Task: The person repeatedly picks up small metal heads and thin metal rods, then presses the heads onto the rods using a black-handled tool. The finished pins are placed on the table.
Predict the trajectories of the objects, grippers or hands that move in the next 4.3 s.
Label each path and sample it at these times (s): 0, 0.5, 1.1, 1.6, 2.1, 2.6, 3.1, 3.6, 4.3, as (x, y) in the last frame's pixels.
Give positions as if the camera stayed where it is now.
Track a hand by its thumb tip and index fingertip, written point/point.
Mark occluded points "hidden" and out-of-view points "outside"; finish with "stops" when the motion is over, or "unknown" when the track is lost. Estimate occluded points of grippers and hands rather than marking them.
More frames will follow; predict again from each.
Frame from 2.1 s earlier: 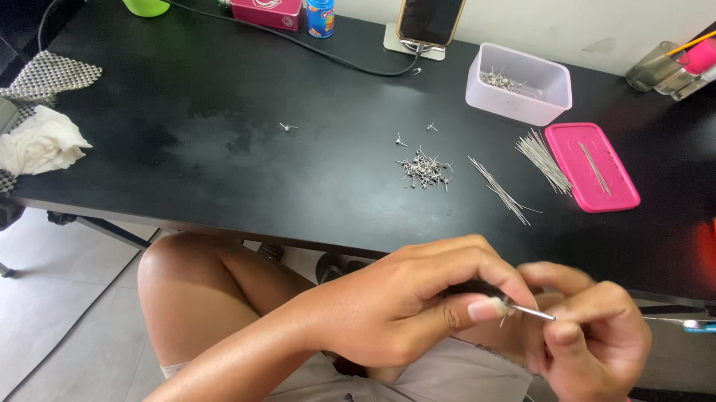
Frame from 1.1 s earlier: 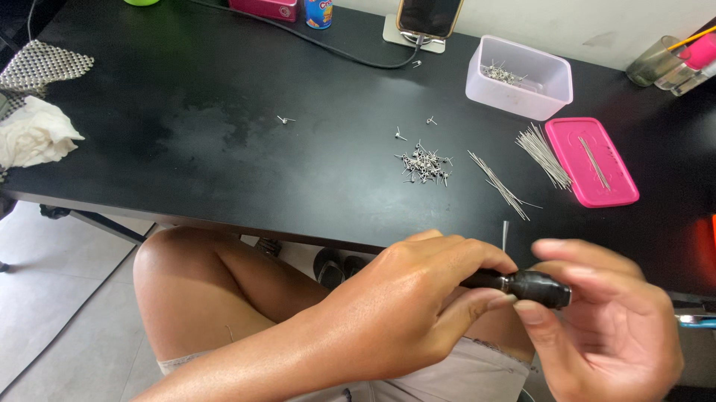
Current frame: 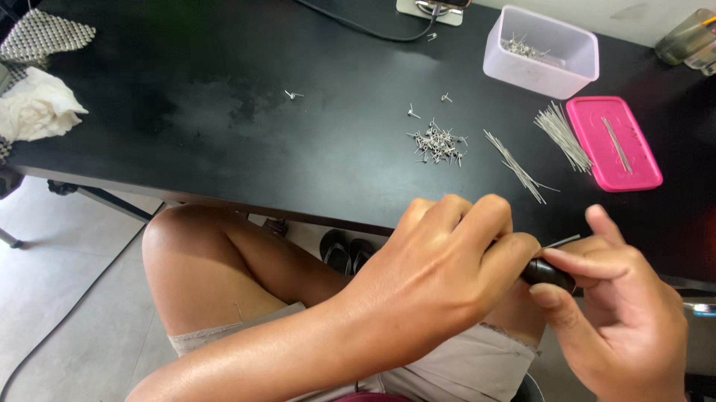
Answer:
black-handled tool with metal shaft: hidden hidden (463, 235) (477, 242) (491, 250) (479, 246) (495, 256) stops
black rounded tool cap: (549, 275) (545, 289) (535, 283) (527, 279) (524, 273) (520, 266) (539, 291) stops
thin metal rod: (563, 241) (550, 267) (534, 297) hidden hidden hidden hidden hidden hidden
left hand: (507, 250)/(501, 261) (547, 278)/(491, 279) (509, 250)/(485, 278) (487, 248)/(478, 272) (486, 238)/(482, 269) (462, 251)/(473, 268) (513, 253)/(497, 268) (482, 247)/(484, 266) (522, 253)/(500, 251)
right hand: (538, 289)/(554, 255) (566, 239)/(535, 212) (557, 264)/(500, 237) (555, 258)/(579, 215) (530, 268)/(527, 227) (517, 289)/(533, 276) (568, 259)/(525, 228) (574, 270)/(511, 220) (566, 250)/(525, 214)

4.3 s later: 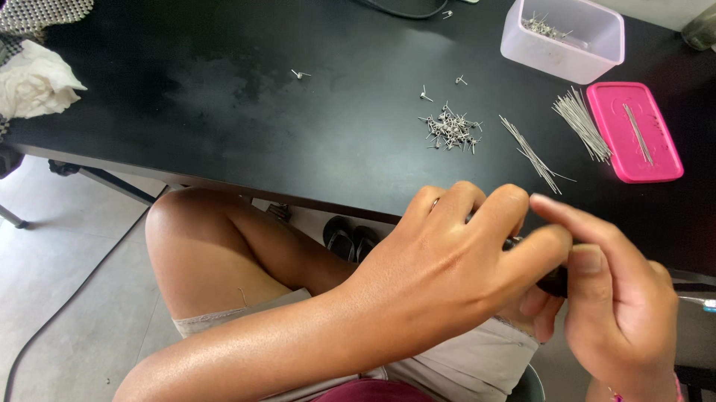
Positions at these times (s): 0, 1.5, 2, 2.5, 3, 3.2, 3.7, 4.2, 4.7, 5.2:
black-handled tool with metal shaft: (510, 245) hidden (496, 132) (551, 278) (546, 297) (538, 286) (519, 227) (526, 254) (521, 253) (497, 237)
black rounded tool cap: (554, 281) (571, 176) (603, 237) (598, 322) (599, 339) (597, 340) (600, 300) (603, 265) (576, 264) (553, 270)
thin metal rod: hidden (526, 138) (527, 199) (549, 242) (584, 310) (588, 308) (586, 205) (569, 215) (550, 204) (554, 301)
left hand: (544, 244)/(521, 241) (465, 137)/(432, 105) (510, 172)/(504, 181) (536, 251)/(533, 249) (535, 266)/(531, 265) (544, 305)/(558, 272) (528, 240)/(563, 229) (548, 275)/(556, 251) (547, 272)/(550, 250) (535, 249)/(516, 260)
right hand: (589, 241)/(544, 203) (551, 158)/(556, 170) (554, 207)/(558, 223) (637, 303)/(621, 301) (628, 339)/(615, 327) (628, 345)/(621, 334) (583, 220)/(579, 246) (618, 270)/(619, 250) (557, 280)/(613, 250) (523, 222)/(564, 280)

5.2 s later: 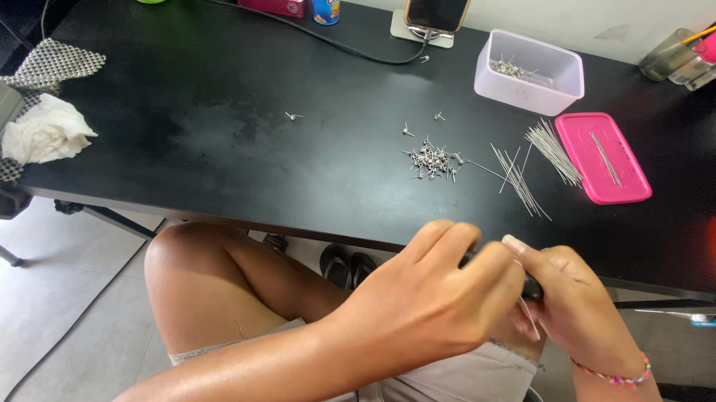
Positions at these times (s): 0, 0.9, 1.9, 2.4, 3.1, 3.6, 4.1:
black-handled tool with metal shaft: (469, 259) hidden hidden (484, 262) (481, 262) (478, 261) (468, 255)
black rounded tool cap: (531, 288) (525, 287) (516, 277) (530, 293) (523, 283) (537, 289) (526, 282)
thin metal rod: (529, 317) hidden (525, 248) hidden hidden hidden hidden
left hand: (500, 269)/(488, 279) (534, 296)/(475, 281) (475, 258)/(490, 251) (480, 253)/(475, 282) (479, 259)/(486, 258) (477, 251)/(471, 279) (460, 258)/(466, 267)
right hand: (501, 244)/(542, 298) (550, 265)/(556, 224) (509, 297)/(530, 284) (547, 298)/(523, 238) (518, 292)/(529, 259) (524, 285)/(517, 242) (516, 289)/(522, 251)

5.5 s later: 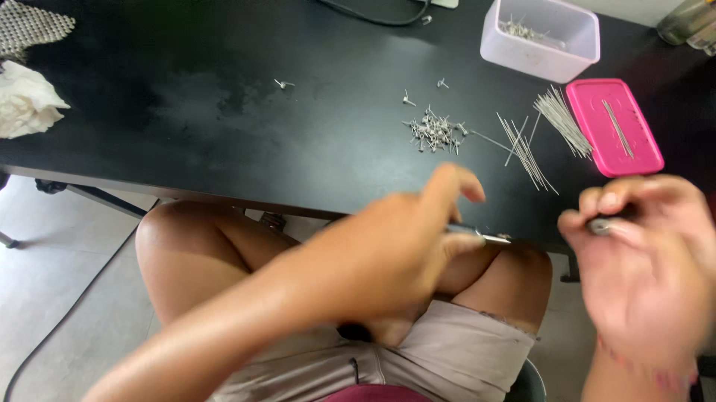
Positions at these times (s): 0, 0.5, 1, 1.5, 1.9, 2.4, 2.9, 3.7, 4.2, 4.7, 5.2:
black-handled tool with metal shaft: (464, 232) (409, 121) (420, 138) (487, 160) (480, 182) (511, 279) (516, 295) (487, 244) (489, 261) (484, 256) (485, 236)
black rounded tool cap: (607, 221) (595, 217) (581, 213) (566, 209) (570, 253) (575, 314) (578, 332) (544, 242) (562, 270) (530, 267) (536, 262)
thin metal rod: hidden hidden hidden hidden (533, 238) (575, 289) (558, 306) (530, 202) (530, 222) (513, 234) (508, 303)
left hand: (467, 240)/(467, 203) (435, 138)/(400, 109) (442, 157)/(421, 133) (513, 208)/(514, 201) (511, 234)/(518, 230) (489, 258)/(491, 259) (496, 269)/(495, 271) (498, 262)/(525, 234) (500, 277)/(514, 254) (498, 260)/(506, 254) (487, 234)/(483, 246)
right hand: (614, 235)/(635, 195) (496, 148)/(536, 140) (530, 139)/(533, 150) (530, 186)/(520, 190) (554, 241)/(549, 246) (637, 305)/(617, 296) (613, 334)/(600, 321) (555, 249)/(559, 215) (567, 265)/(558, 263) (543, 257)/(534, 272) (580, 283)/(511, 212)

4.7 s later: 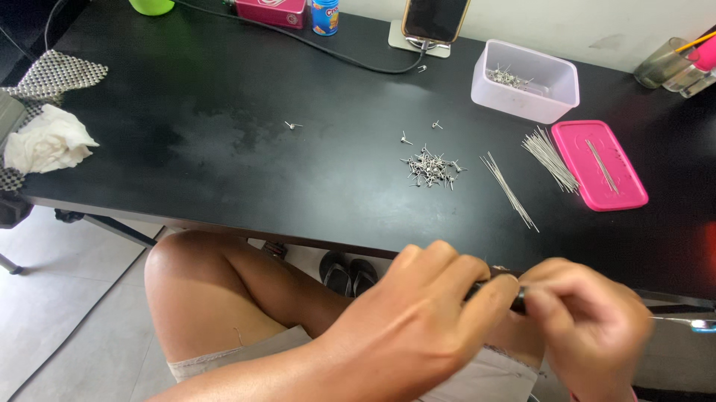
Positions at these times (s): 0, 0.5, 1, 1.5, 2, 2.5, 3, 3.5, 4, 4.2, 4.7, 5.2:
black-handled tool with metal shaft: (474, 290) (476, 272) (487, 289) (478, 289) (467, 280) (479, 290) (472, 282) (443, 265) (474, 289) (464, 276) (471, 284) hidden
black rounded tool cap: (520, 300) (524, 297) (510, 296) (523, 319) (524, 307) (529, 323) (526, 311) (528, 319) (519, 320) (518, 302) (520, 316) (526, 271)
thin metal rod: (502, 269) (499, 335) (519, 275) hidden hidden hidden hidden hidden hidden hidden hidden hidden
left hand: (487, 294)/(494, 288) (477, 270)/(475, 281) (474, 292)/(486, 277) (528, 309)/(469, 303) (467, 285)/(473, 290) (541, 327)/(499, 285) (478, 281)/(478, 288) (548, 334)/(480, 296) (512, 304)/(466, 309) (461, 281)/(474, 284) (530, 314)/(477, 288) (510, 297)/(515, 298)
right hand: (532, 291)/(526, 305) (561, 317)/(501, 248) (509, 310)/(522, 301) (544, 289)/(512, 264) (517, 312)/(517, 270) (548, 279)/(515, 260) (576, 326)/(510, 264) (552, 278)/(525, 251) (533, 287)/(482, 263) (526, 308)/(515, 268) (535, 278)/(507, 264) (551, 258)/(476, 256)

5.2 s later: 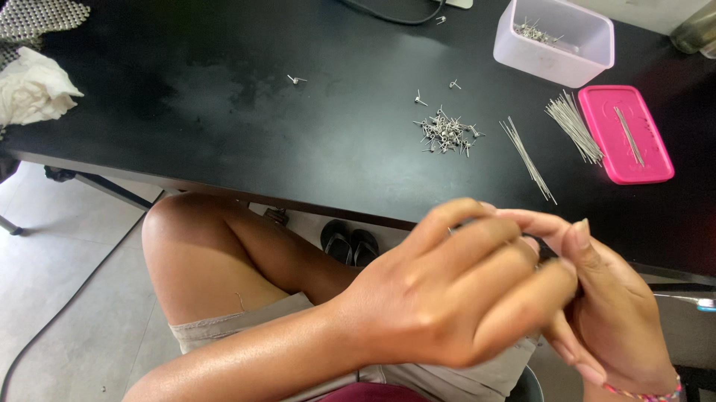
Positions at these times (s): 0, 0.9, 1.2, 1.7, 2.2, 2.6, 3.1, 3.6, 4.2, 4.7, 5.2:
black-handled tool with metal shaft: hidden hidden (468, 129) (474, 194) (523, 316) (519, 300) (528, 271) (510, 270) (493, 258) (473, 233) (493, 247)
black rounded tool cap: (548, 241) (558, 180) (562, 219) (574, 276) (610, 349) (604, 358) (598, 316) (593, 278) (562, 275) (559, 279) (548, 283)
thin metal rod: hidden (519, 139) (533, 156) (552, 218) (555, 311) (568, 312) (541, 294) (553, 232) (527, 222) (549, 308) (561, 241)
left hand: (552, 265)/(555, 266) (462, 147)/(428, 111) (495, 159)/(493, 118) (492, 202)/(491, 180) (513, 286)/(506, 286) (520, 301)/(513, 287) (529, 273)/(566, 267) (528, 292)/(545, 262) (509, 279)/(522, 269) (513, 242)/(515, 246) (502, 262)/(503, 266)
right hand: (583, 226)/(495, 223) (540, 161)/(546, 172) (519, 194)/(527, 212) (617, 244)/(611, 246) (614, 298)/(626, 322) (623, 316)/(622, 336) (587, 257)/(590, 294) (618, 281)/(611, 261) (562, 283)/(567, 258) (620, 288)/(512, 239) (532, 294)/(553, 284)

